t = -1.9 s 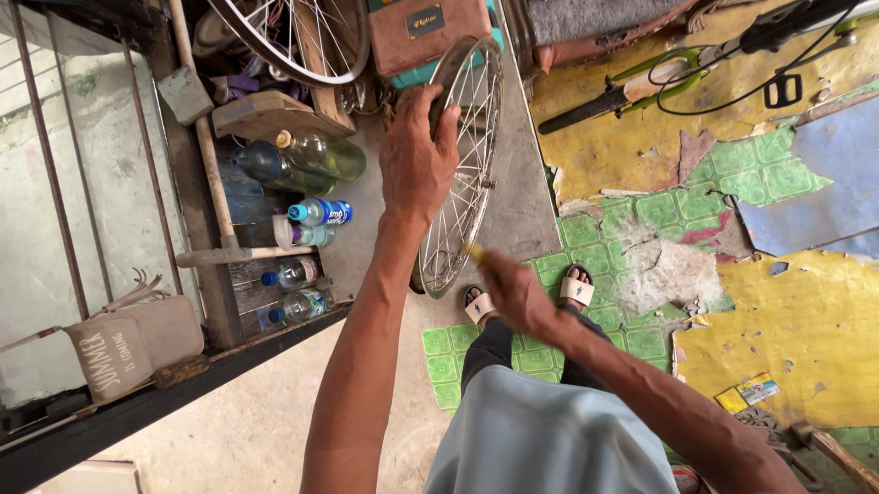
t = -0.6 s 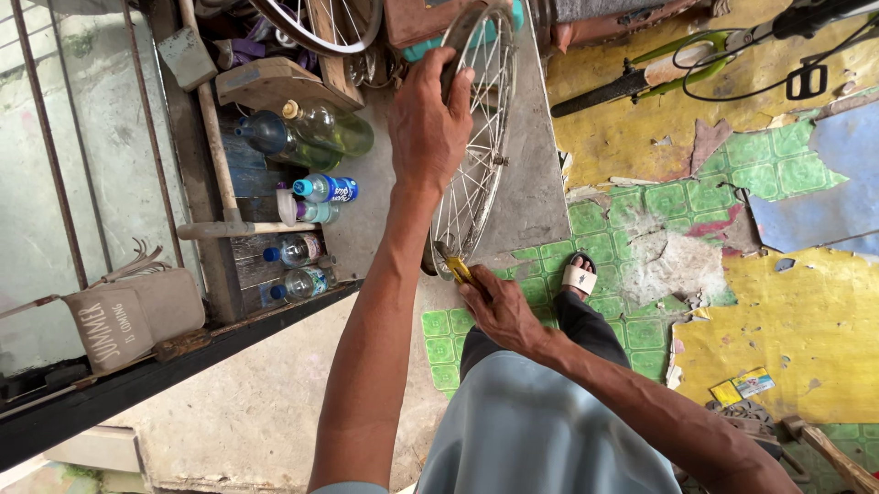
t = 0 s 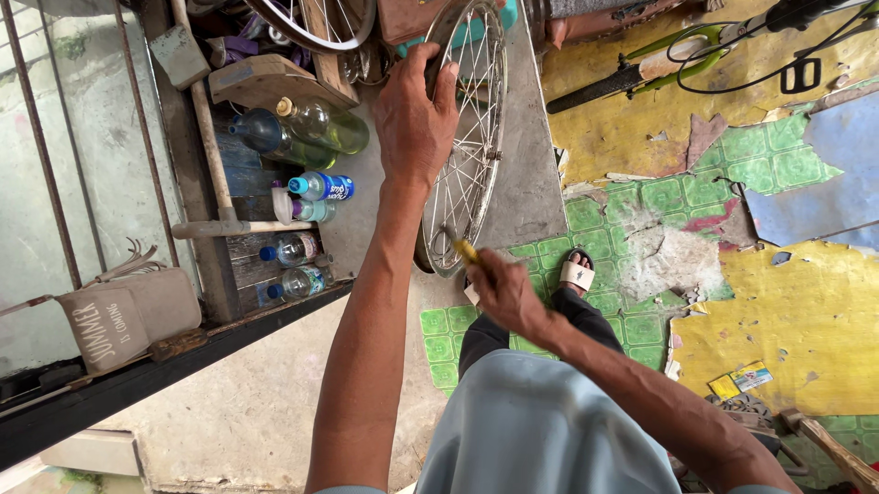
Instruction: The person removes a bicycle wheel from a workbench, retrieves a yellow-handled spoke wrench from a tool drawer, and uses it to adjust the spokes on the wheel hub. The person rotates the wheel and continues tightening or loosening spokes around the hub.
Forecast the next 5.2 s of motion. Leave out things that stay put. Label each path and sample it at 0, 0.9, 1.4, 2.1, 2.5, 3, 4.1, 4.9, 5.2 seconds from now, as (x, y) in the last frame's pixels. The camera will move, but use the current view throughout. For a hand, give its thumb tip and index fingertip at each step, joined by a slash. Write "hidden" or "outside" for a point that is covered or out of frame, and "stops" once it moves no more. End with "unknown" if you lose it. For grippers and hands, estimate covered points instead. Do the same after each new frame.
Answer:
small spoked bicycle wheel without tire: (461, 140) (466, 156) (464, 154) (444, 146) (439, 149) (438, 150) (444, 149) (454, 152) (455, 154)
yellow-handled hand tool: (468, 254) (504, 211) (511, 207) (491, 210) (496, 206) (495, 209) (495, 208) (496, 203) (497, 199)
left hand: (452, 63)/(437, 54) (476, 106)/(459, 81) (466, 98)/(449, 76) (417, 81)/(402, 71) (406, 87)/(396, 80) (408, 94)/(396, 85) (425, 91)/(411, 81) (435, 96)/(420, 82) (438, 95)/(423, 84)
right hand: (473, 267)/(472, 270) (514, 222)/(513, 224) (515, 217)/(523, 220) (493, 221)/(494, 225) (500, 218)/(499, 224) (499, 216)/(503, 223) (504, 224)/(494, 216) (499, 209)/(496, 208) (499, 205)/(496, 213)

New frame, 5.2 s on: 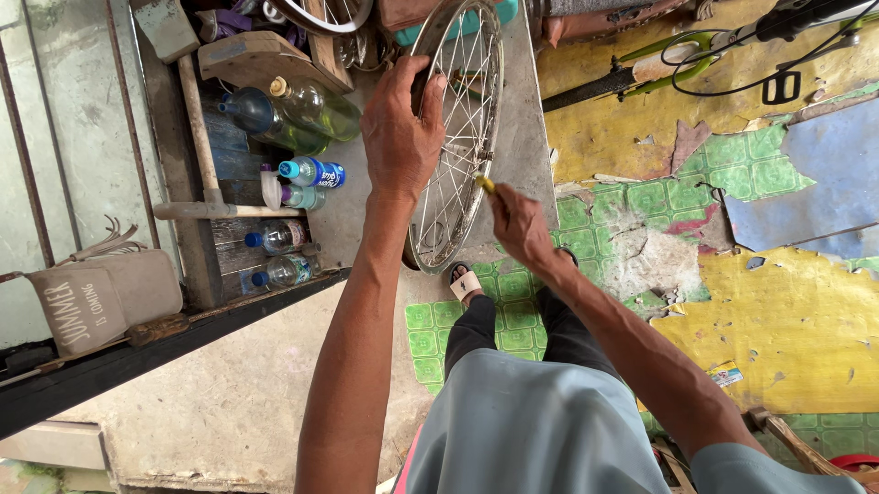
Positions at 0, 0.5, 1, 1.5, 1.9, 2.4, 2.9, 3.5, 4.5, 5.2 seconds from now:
yellow-handled hand tool: (490, 191) (491, 195) (491, 194) (495, 185) (485, 185) (473, 179) (457, 186) (468, 182) (435, 193) (437, 201)
left hand: (440, 77)/(425, 65) (444, 81)/(430, 67) (446, 81)/(432, 67) (439, 81)/(422, 65) (434, 82)/(418, 66) (432, 86)/(420, 77) (434, 99)/(419, 86) (443, 104)/(431, 89) (388, 101)/(421, 79) (391, 97)/(414, 73)
right hand: (492, 197)/(489, 204) (492, 199)/(490, 204) (495, 201)/(493, 198) (495, 191)/(493, 189) (486, 191)/(484, 202) (476, 188)/(472, 192) (459, 195)/(458, 202) (473, 184)/(478, 199) (436, 194)/(434, 199) (429, 199)/(434, 204)

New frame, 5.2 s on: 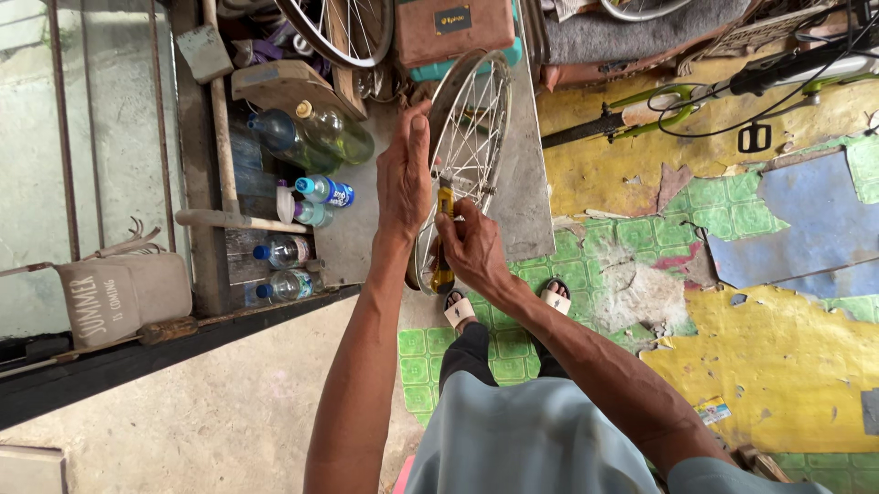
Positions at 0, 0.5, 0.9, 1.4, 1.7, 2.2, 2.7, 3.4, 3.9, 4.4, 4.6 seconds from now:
small spoked bicycle wheel without tire: (459, 172) (460, 172) (459, 172) (460, 173) (468, 176) (479, 181) stops
yellow-handled hand tool: (445, 220) (442, 217) (447, 223) (482, 216) (477, 220) (482, 237) (485, 236) (487, 230) (527, 222) (496, 200) (497, 222)
left hand: (414, 121)/(433, 103) (419, 120)/(431, 103) (421, 125)/(425, 107) (431, 125)/(427, 105) (436, 142)/(436, 126) (458, 166)/(459, 144) (456, 170)/(456, 146) (460, 174)/(459, 149) (450, 172)/(450, 149) (458, 170)/(456, 143) (452, 163)/(449, 137)
right hand: (438, 217)/(442, 223) (439, 216)/(443, 221) (446, 219)/(448, 227) (479, 211)/(480, 217) (475, 221)/(479, 230) (477, 239)/(485, 250) (481, 234)/(487, 245) (488, 233)/(485, 222) (525, 228)/(525, 231) (493, 201)/(488, 210) (491, 212)/(487, 223)

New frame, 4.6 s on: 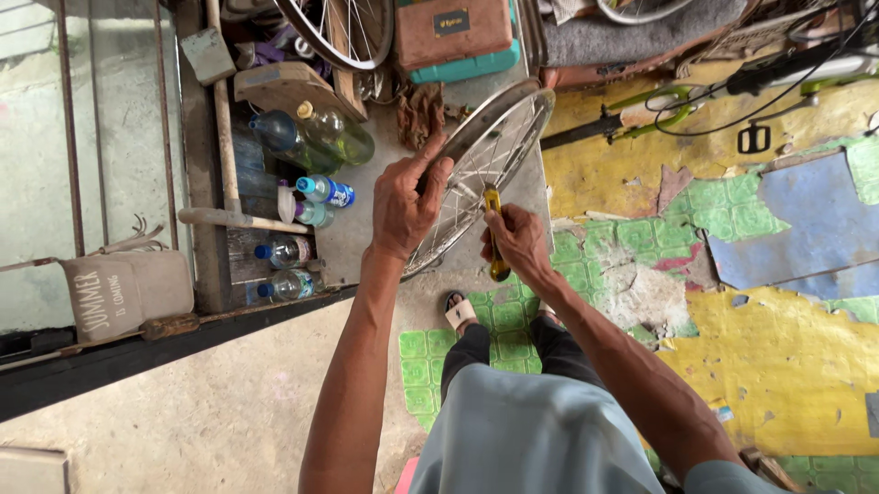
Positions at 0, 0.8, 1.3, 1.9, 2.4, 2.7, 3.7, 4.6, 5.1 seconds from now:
small spoked bicycle wheel without tire: (475, 178) (479, 175) (478, 171) (464, 169) (465, 173) (456, 176) (460, 170) (459, 158) (462, 158)
yellow-handled hand tool: (494, 220) (529, 150) (528, 125) (503, 179) (487, 198) (481, 188) (528, 145) (508, 178) (525, 150)
left hand: (447, 159)/(444, 133) (460, 149)/(454, 126) (461, 143)/(455, 122) (433, 137)/(428, 116) (449, 152)/(444, 128) (445, 158)/(432, 132) (448, 174)/(427, 147) (474, 148)/(440, 135) (478, 145)/(441, 127)
right hand: (488, 209)/(484, 221) (526, 151)/(528, 164) (536, 136)/(539, 147) (509, 180)/(513, 185) (482, 192)/(481, 203) (477, 185)/(479, 201) (533, 150)/(539, 162) (505, 183)/(512, 196) (528, 155)/(529, 155)

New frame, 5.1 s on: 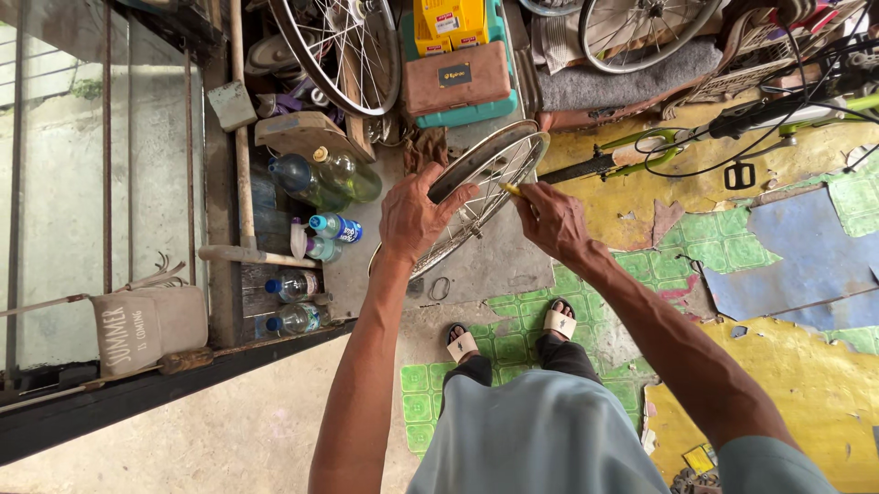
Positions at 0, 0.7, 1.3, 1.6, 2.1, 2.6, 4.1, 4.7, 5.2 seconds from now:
small spoked bicycle wheel without tire: (460, 202) (454, 209) (478, 209) (473, 214) (481, 193) (469, 195) stops
yellow-handled hand tool: (518, 193) (523, 197) (501, 180) (489, 211) (500, 229) (493, 240) (493, 246) (480, 245) (499, 239)
left hand: (475, 191)/(440, 174) (443, 204)/(422, 206) (452, 208)/(447, 201) (458, 190)/(452, 199) (458, 198)/(454, 220) (451, 195)/(448, 219) stops
right hand: (521, 198)/(522, 197) (516, 199)/(519, 209) (475, 179)/(486, 196) (473, 205)/(475, 223) (503, 226)/(499, 232) (493, 235)/(491, 241) (489, 242)/(487, 248) (483, 244)/(481, 250) (497, 236)/(493, 243)

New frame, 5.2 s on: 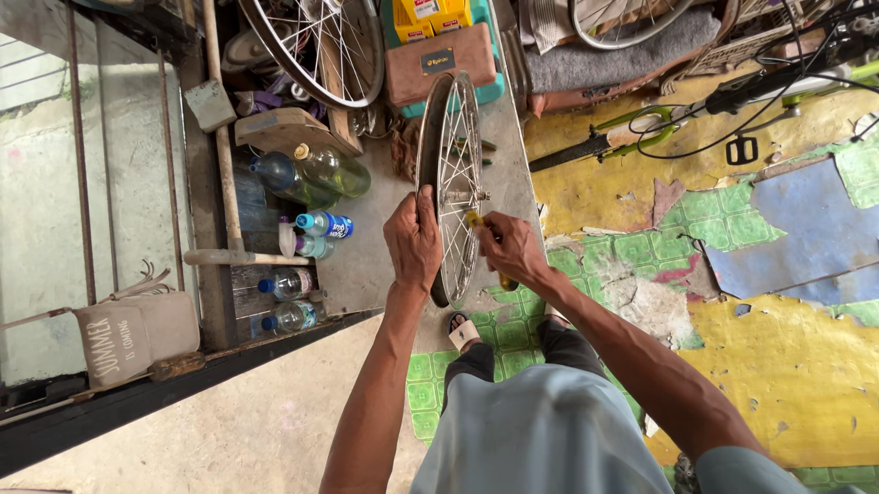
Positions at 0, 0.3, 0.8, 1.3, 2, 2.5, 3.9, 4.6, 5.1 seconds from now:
small spoked bicycle wheel without tire: (449, 189) (459, 193) (461, 200) (463, 204) (459, 200) (462, 201) (471, 203) (460, 193) (460, 190)
yellow-handled hand tool: (482, 231) (488, 235) (486, 246) (472, 248) (480, 257) (489, 249) (478, 264) (465, 260) (469, 257)
left hand: (428, 190)/(428, 218) (428, 206)/(424, 230) (434, 219)/(418, 234) (435, 230)/(416, 241) (430, 223)/(420, 237) (433, 228)/(421, 240) (439, 226)/(427, 238) (436, 205)/(434, 220) (437, 200)/(436, 212)
right hand: (479, 228)/(477, 235) (481, 232)/(487, 243) (490, 247)/(495, 259) (470, 252)/(472, 258) (487, 269)/(472, 261) (496, 258)/(493, 255) (497, 276)/(492, 272) (470, 271)/(469, 279) (468, 264)/(471, 272)

